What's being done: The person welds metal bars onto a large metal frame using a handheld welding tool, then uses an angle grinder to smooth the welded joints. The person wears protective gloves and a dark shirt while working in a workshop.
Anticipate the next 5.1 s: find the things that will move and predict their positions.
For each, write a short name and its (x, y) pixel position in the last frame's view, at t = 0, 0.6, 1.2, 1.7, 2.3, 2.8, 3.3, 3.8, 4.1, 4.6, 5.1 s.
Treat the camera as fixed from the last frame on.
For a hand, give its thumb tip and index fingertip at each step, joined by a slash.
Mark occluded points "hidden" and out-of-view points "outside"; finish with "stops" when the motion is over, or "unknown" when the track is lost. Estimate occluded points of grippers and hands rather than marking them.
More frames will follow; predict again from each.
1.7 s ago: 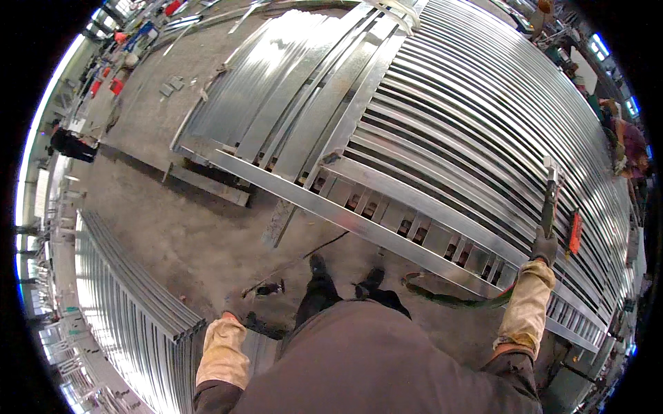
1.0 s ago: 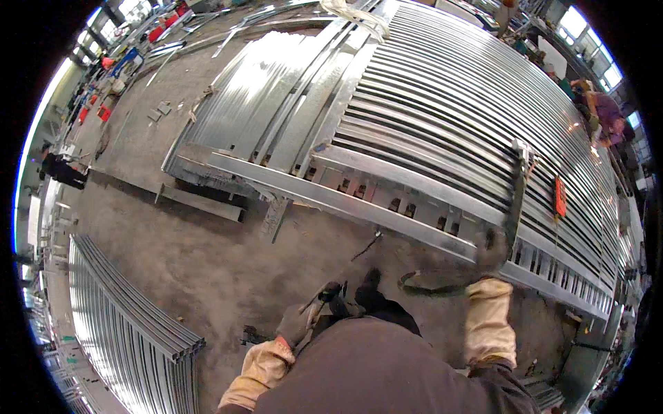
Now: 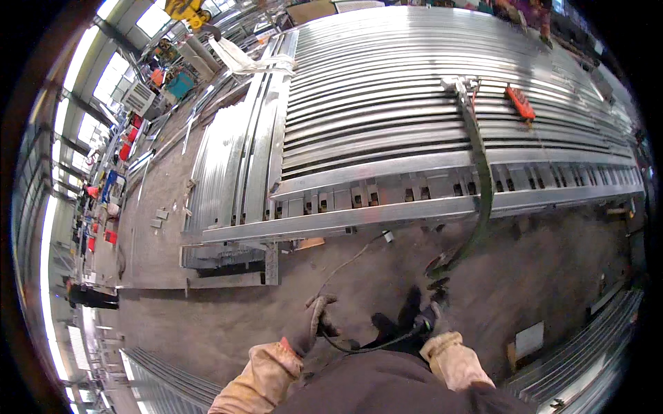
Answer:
black corded angle grinder: (430, 314) (465, 197) (431, 69) (403, 70) (415, 103) (410, 101) (408, 96) (413, 100) stops
white lifting sling: (252, 62) (252, 62) (252, 62) (252, 62) (252, 62) (255, 39) (250, 27) (273, 26) (279, 32) stops
left hand: (324, 304)/(332, 310) (444, 307)/(434, 243) (415, 136)/(404, 115) (284, 143)/(280, 143) (287, 80)/(286, 70) (297, 78)/(298, 79) (289, 63)/(287, 57) (319, 46)/(308, 49) (333, 57)/(319, 54) (335, 55)/(327, 53) (343, 56)/(330, 51)
right hand: (431, 305)/(428, 305) (489, 249)/(444, 221) (434, 48)/(406, 53) (393, 70)/(400, 64) (402, 107)/(414, 100) (399, 106)/(411, 102) (398, 100)/(409, 96) (402, 105)/(412, 101) stops

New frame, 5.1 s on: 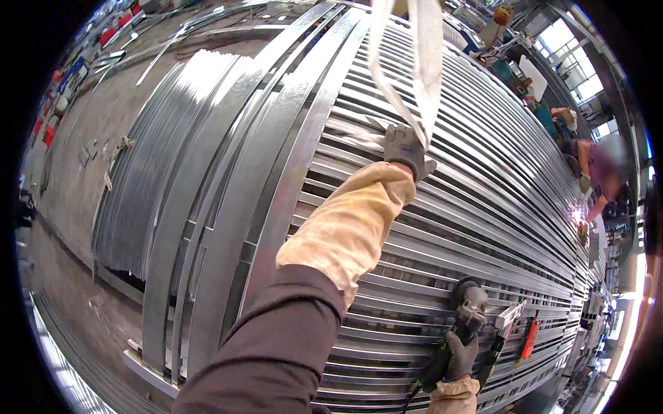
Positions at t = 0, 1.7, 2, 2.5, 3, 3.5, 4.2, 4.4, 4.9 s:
black corded angle grinder: (460, 331) (457, 325) (454, 328) (455, 336) (465, 306) stops
white lifting sling: (416, 72) (319, 26) (294, 39) (320, 43) stops
red crane remote control: (529, 338) (529, 338) (529, 338) (529, 338) (527, 330) (543, 331) (526, 329) (518, 324) (505, 336)
left hand: (433, 162)/(418, 128) (406, 134)/(374, 99) (389, 141)/(361, 108) (375, 211)/(358, 174) (351, 321)/(362, 292) (349, 323)/(362, 298) (351, 324)/(361, 296) (355, 326)/(366, 299) (349, 322)/(357, 296)
right hand: (450, 335)/(460, 324) (450, 325)/(456, 320) (449, 326)/(453, 321) (450, 338)/(466, 324) (522, 339)/(536, 344) (533, 345)/(539, 336) (520, 359)/(526, 324) (516, 353)/(518, 316) (512, 362)/(511, 325)

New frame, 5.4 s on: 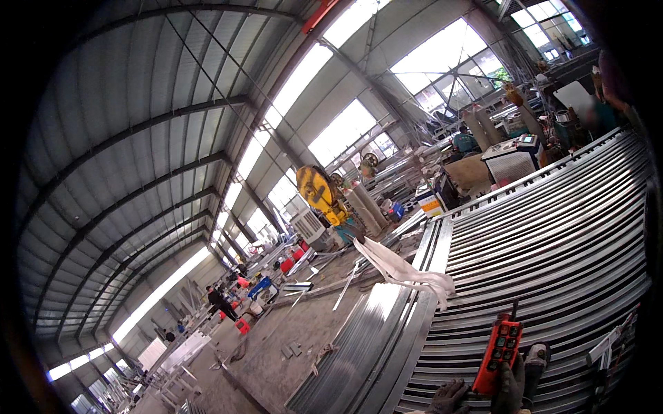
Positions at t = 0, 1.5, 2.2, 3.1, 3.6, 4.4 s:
black corded angle grinder: (532, 371) (532, 371) (532, 371) (532, 371) (532, 371) (507, 363)
red crane remote control: (498, 355) (513, 364) (534, 364) hidden hidden hidden
left hand: (467, 405)/(467, 383) (466, 408)/(466, 385) (466, 408)/(466, 385) (458, 407)/(462, 384) (466, 407)/(467, 384) outside/(465, 399)
right hand: (508, 364)/(511, 349) (517, 373)/(522, 358) (538, 375)/(539, 361) unknown

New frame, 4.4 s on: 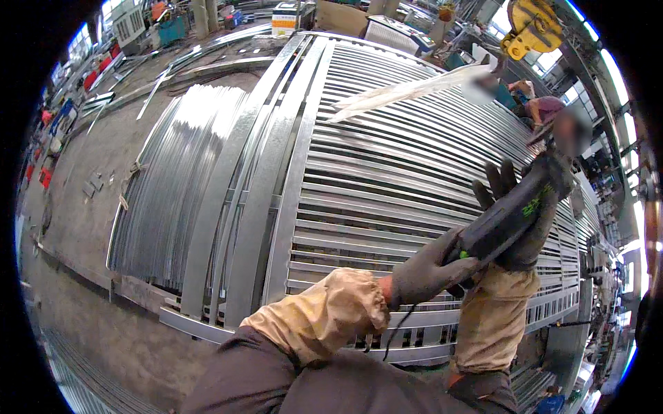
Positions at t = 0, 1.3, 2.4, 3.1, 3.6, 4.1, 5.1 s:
black corded angle grinder: (515, 212) (397, 30) (348, 104) stops
left hand: (474, 265)/(480, 237) (388, 66)/(387, 48) (356, 115)/(361, 114) (356, 116)/(360, 117) (356, 113)/(363, 115) (354, 114)/(362, 113) (361, 116)/(369, 115)
right hand: (549, 192)/(527, 168) (363, 14)/(364, 23) (335, 102)/(339, 103) (330, 102)/(334, 100) (332, 102)/(338, 100) (331, 105)/(337, 100) (335, 110)/(340, 102)

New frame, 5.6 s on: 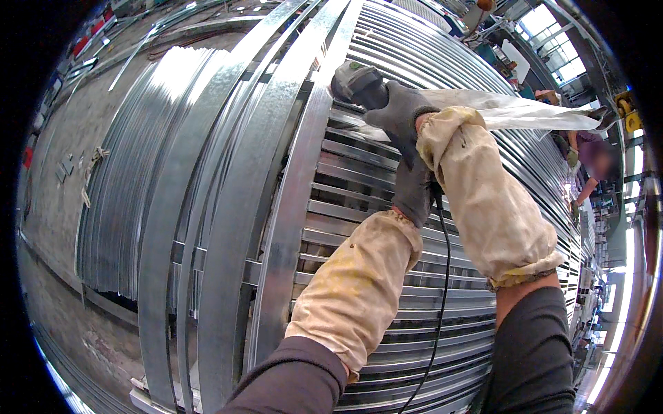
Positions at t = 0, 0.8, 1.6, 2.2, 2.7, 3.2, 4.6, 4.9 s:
black corded angle grinder: (379, 106) (372, 126) (378, 142) (377, 135) (366, 149) (378, 165) (367, 177) (374, 176)
left hand: (424, 149)/(430, 139) (423, 172)/(425, 155) (434, 192)/(434, 175) (430, 185)/(433, 172) (423, 203)/(425, 187) (432, 217)/(438, 209) (422, 238)/(426, 226) (425, 242)/(431, 233)
right hand: (365, 120)/(381, 95) (366, 142)/(379, 116) (372, 162)/(379, 124) (370, 156)/(378, 124) (362, 176)/(368, 140) (368, 186)/(383, 152) (357, 201)/(376, 170) (362, 201)/(375, 168)

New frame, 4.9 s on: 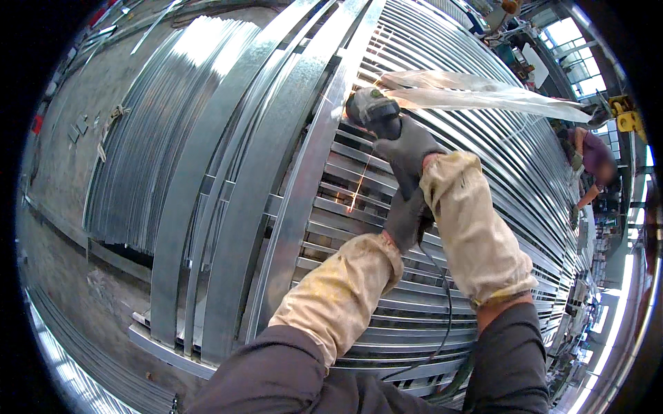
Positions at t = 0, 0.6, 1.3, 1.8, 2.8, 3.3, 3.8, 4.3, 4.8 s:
black corded angle grinder: (387, 129) (386, 138) (382, 149) (384, 145) (375, 172) (360, 174) (372, 150) stops
left hand: (425, 185)/(431, 183) (424, 194)/(425, 182) (423, 201)/(423, 196) (425, 204)/(424, 195) (422, 229)/(418, 215) (409, 229)/(409, 225) (404, 208)/(410, 210) (400, 209)/(405, 212) (408, 223)/(410, 213)
right hand: (376, 147)/(388, 125) (375, 154)/(389, 131) (374, 165)/(388, 142) (373, 166)/(386, 145) (371, 190)/(385, 165) (348, 191)/(357, 168) (359, 158)/(372, 148) (356, 167)/(379, 146) (354, 166)/(384, 145)

